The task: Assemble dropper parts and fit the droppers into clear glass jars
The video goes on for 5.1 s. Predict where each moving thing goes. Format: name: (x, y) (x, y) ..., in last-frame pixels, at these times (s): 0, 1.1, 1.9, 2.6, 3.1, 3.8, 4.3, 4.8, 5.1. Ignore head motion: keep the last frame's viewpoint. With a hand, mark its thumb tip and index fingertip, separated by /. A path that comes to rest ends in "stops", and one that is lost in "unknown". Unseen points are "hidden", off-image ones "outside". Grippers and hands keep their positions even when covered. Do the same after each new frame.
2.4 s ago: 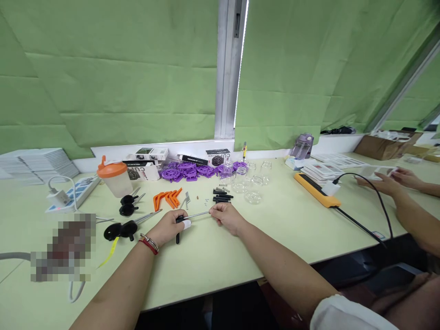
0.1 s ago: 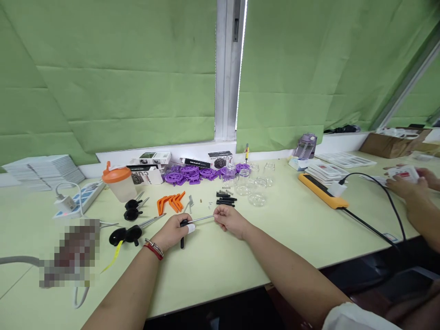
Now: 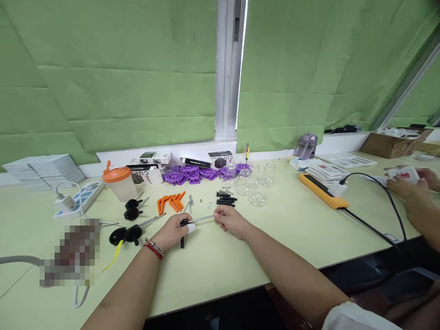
left hand: (196, 226)/(191, 228) (196, 227)/(192, 228) (196, 227)/(191, 228) (196, 227)/(191, 228) (197, 226)/(192, 228) (194, 230)/(192, 222) stops

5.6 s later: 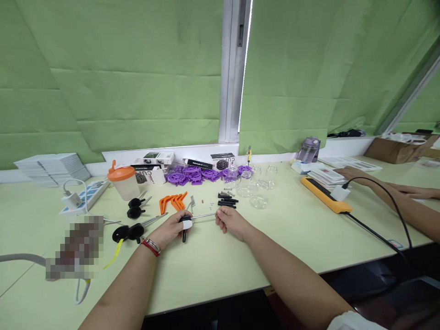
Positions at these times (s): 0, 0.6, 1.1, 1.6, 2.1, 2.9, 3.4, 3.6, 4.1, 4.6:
black round cap with thin metal rod: (188, 219) (188, 219) (188, 219) (188, 219) (187, 219) (150, 227) (151, 234) (143, 236) stops
left hand: (194, 222)/(194, 219) (194, 222)/(193, 220) (194, 222)/(194, 220) (194, 222)/(193, 220) (193, 222)/(194, 220) (153, 229)/(153, 226) (148, 233)/(149, 229) (148, 224)/(147, 218) (150, 208)/(141, 210) (153, 210)/(142, 211)

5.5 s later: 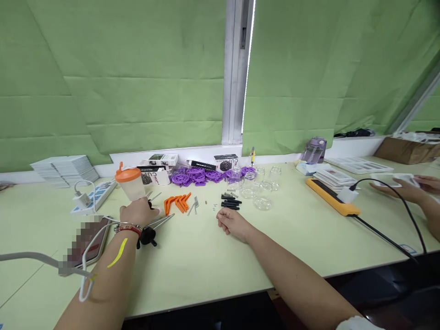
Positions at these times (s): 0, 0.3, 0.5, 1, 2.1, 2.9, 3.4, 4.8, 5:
black round cap with thin metal rod: (150, 205) (178, 202) (187, 205) (183, 205) (193, 214) (197, 218) stops
left hand: (159, 208)/(149, 208) (187, 208)/(181, 197) (194, 218)/(189, 199) (190, 216)/(184, 198) (195, 229)/(196, 209) (195, 234)/(199, 213) stops
right hand: (218, 217)/(219, 220) (217, 217)/(219, 219) (216, 217)/(218, 219) (206, 203)/(207, 204) (225, 211)/(226, 209) (224, 211)/(225, 211) (224, 211)/(224, 212) (222, 207)/(225, 216) (223, 207)/(226, 216)

